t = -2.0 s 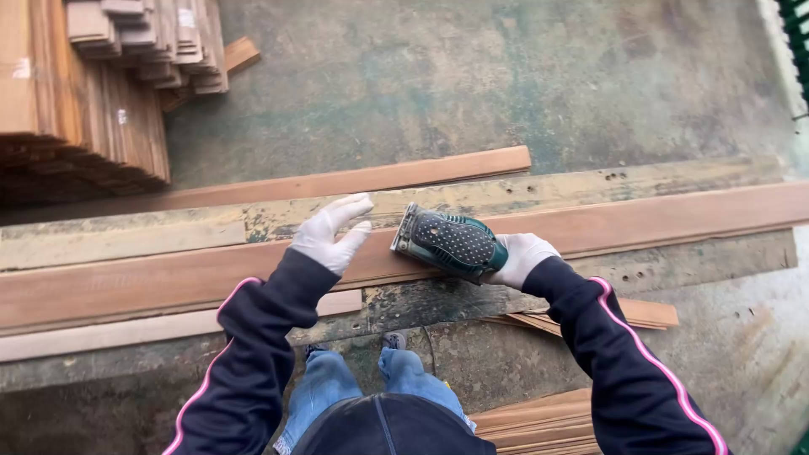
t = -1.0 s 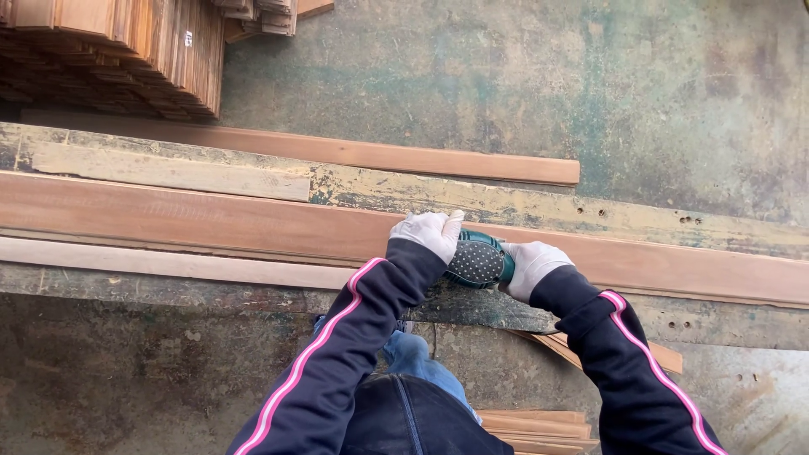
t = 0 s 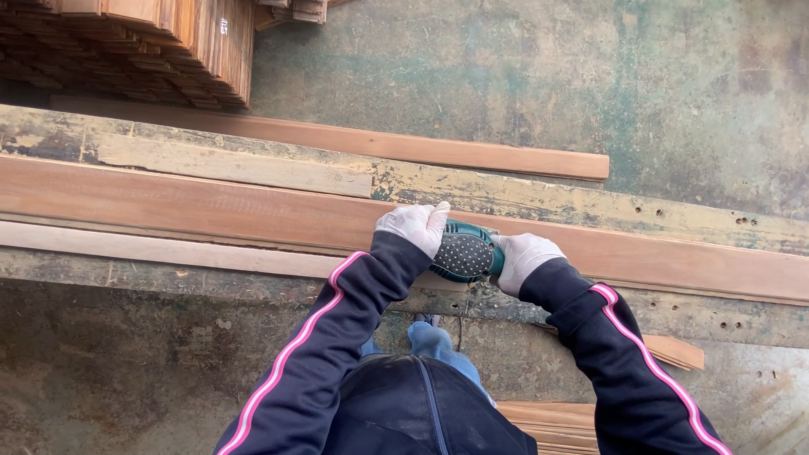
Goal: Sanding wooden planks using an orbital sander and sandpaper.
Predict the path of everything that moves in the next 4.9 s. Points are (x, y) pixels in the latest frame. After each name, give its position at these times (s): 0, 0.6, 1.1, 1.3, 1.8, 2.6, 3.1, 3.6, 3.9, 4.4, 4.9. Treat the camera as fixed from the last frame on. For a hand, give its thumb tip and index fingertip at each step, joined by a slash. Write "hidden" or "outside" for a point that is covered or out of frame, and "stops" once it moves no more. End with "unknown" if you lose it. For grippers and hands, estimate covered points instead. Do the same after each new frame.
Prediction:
teal orbital sander: (460, 250) (374, 237) (337, 229) (298, 226) (403, 310) (561, 309) (641, 308) (587, 261) (583, 261) (579, 258) (562, 257)
left hand: (444, 206)/(435, 224) (356, 192)/(354, 211) (312, 184)/(311, 200) (273, 184)/(276, 198) (307, 317)/(314, 320) (515, 423)/(508, 413) (543, 250)/(531, 228) (587, 218)/(551, 236) (578, 214)/(551, 233) (572, 215)/(548, 234) (552, 213)/(531, 235)
right hand: (493, 278)/(488, 255) (408, 263)/(410, 244) (376, 255)/(376, 235) (346, 256)/(345, 236) (428, 377)/(440, 348) unknown

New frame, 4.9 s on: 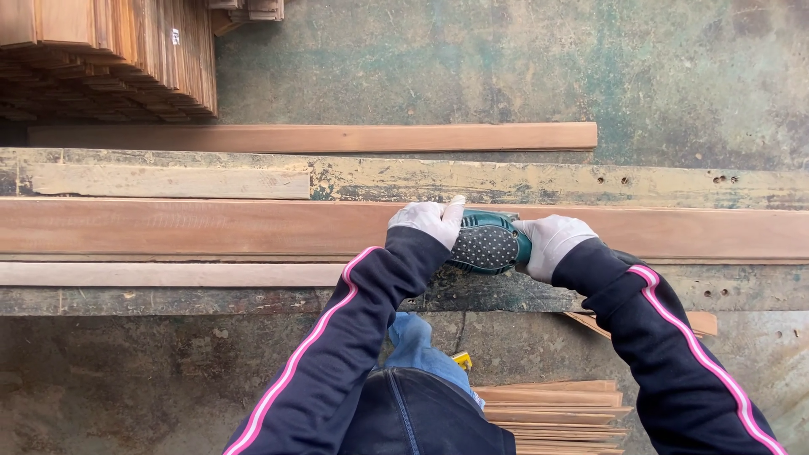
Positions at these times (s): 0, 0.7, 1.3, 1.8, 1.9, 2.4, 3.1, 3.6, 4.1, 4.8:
teal orbital sander: (480, 243) (429, 242) (368, 237) (306, 231) (293, 230) (239, 231) (218, 228) (193, 225) (164, 226) (134, 224)
left hand: (460, 199)/(451, 223) (415, 198)/(403, 217) (342, 190)/(341, 220) (277, 183)/(283, 213) (265, 184)/(271, 214) (207, 184)/(221, 214) (188, 181)/(202, 213) (163, 178)/(178, 209) (137, 179)/(148, 213) (104, 175)/(122, 209)
right hand: (517, 268)/(514, 245) (462, 263)/(460, 239) (403, 259)/(406, 238) (339, 249)/(342, 229) (328, 249)/(329, 229) (273, 248)/(276, 230) (251, 242)/(252, 225) (231, 238)/(234, 220) (205, 236)/(208, 223) (179, 238)/(184, 219)

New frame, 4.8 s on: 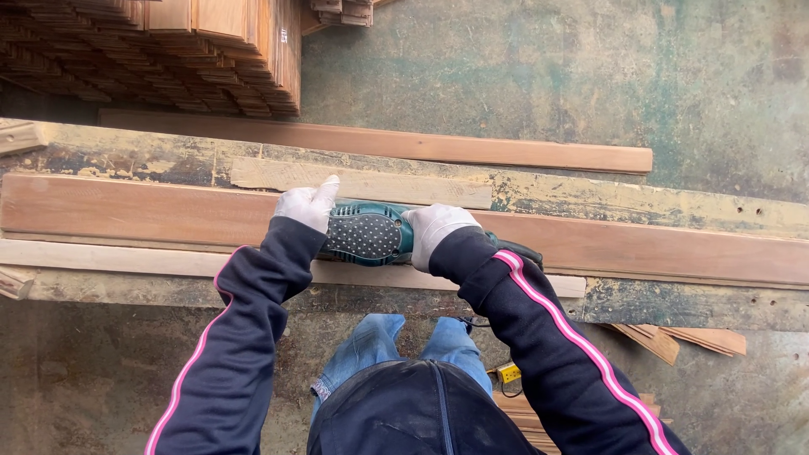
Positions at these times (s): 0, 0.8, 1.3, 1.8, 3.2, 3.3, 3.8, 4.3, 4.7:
teal orbital sander: (360, 231) (379, 250) (680, 269) (721, 266) (669, 255) (665, 254) (632, 247) (610, 246) (575, 245)
left hand: (334, 179)/(331, 213) (347, 196)/(340, 226) (694, 232)/(641, 260) (732, 226)/(681, 252) (660, 212)/(628, 235) (654, 211)/(623, 234) (618, 204)/(591, 226) (593, 202)/(568, 225) (555, 199)/(533, 221)
right hand: (424, 252)/(411, 230) (460, 273)/(454, 260) (726, 294)/(711, 274) (761, 292)/(745, 267) (716, 280)/(697, 255) (710, 279)/(692, 253) (677, 274)/(658, 243) (652, 270)/(632, 244) (617, 270)/(601, 245)

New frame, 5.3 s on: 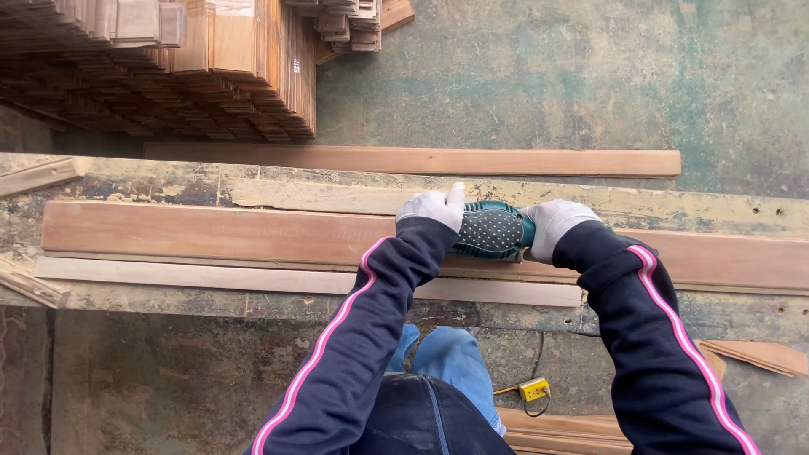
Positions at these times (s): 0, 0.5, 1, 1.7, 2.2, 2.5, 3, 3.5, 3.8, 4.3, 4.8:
teal orbital sander: (483, 230) (426, 221) (385, 222) (358, 221) (328, 217) (311, 215) (286, 214) (250, 216) (236, 216) (349, 243) (639, 256)
left hand: (459, 186)/(451, 208) (398, 175)/(396, 198) (354, 177)/(356, 200) (323, 174)/(331, 196) (291, 170)/(302, 191) (277, 167)/(288, 191) (252, 165)/(264, 190) (216, 170)/(231, 195) (203, 171)/(218, 198) (335, 197)/(323, 219) (640, 211)/(599, 235)
right hand: (526, 256)/(519, 232) (466, 244)/(463, 223) (420, 247)/(418, 225) (390, 246)/(387, 221) (361, 241)/(361, 219) (344, 237)/(345, 216) (315, 234)/(316, 215) (279, 236)/(281, 219) (269, 235)/(271, 221) (397, 265)/(395, 253) (672, 287)/(663, 260)

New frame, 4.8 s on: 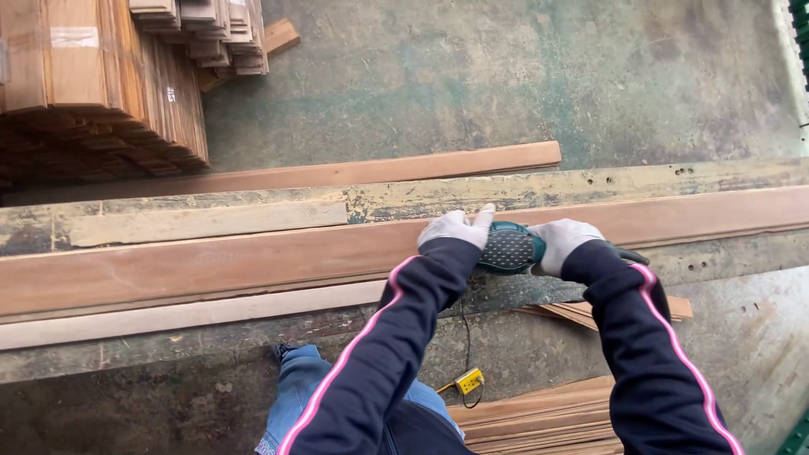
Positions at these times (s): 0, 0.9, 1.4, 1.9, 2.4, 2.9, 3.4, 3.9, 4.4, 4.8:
teal orbital sander: (502, 248) (477, 244) (440, 252) (381, 257) (330, 265) (280, 271) (228, 277) (178, 279) (142, 279) (213, 283)
left hand: (489, 207)/(466, 234) (442, 208)/(441, 227) (401, 215)/(405, 233) (339, 223)/(347, 237) (286, 231)/(298, 245) (233, 235)/(249, 247) (177, 241)/(199, 252) (127, 241)/(151, 255) (94, 251)/(110, 258) (181, 242)/(187, 258)
right hand: (534, 270)/(525, 246) (504, 263)/(499, 240) (468, 271)/(464, 246) (414, 276)/(413, 253) (368, 283)/(362, 253) (321, 282)/(310, 258) (269, 284)/(261, 263) (214, 289)/(213, 266) (178, 288)/(182, 271) (269, 292)/(269, 280)

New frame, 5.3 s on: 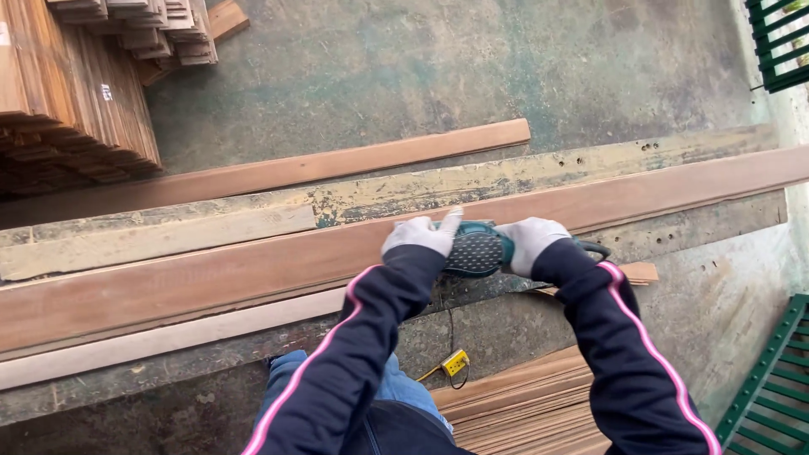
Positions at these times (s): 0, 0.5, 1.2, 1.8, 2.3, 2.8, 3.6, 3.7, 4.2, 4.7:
teal orbital sander: (469, 249) (512, 240) (497, 237) (463, 241) (447, 247) (430, 251) (386, 255) (378, 256) (328, 264) (293, 269)
left hand: (456, 209)/(433, 240) (484, 205)/(476, 228) (461, 202)/(459, 222) (421, 207)/(422, 226) (404, 216)/(408, 233) (386, 218)/(389, 235) (337, 221)/(345, 239) (329, 222)/(337, 240) (280, 230)/(293, 247) (245, 234)/(260, 250)
right hand: (501, 263)/(494, 246) (541, 256)/(528, 232) (525, 255)/(518, 233) (490, 261)/(484, 233) (480, 265)/(469, 237) (463, 269)/(453, 244) (426, 269)/(416, 247) (421, 266)/(409, 248) (369, 271)/(364, 256) (339, 278)/(331, 260)

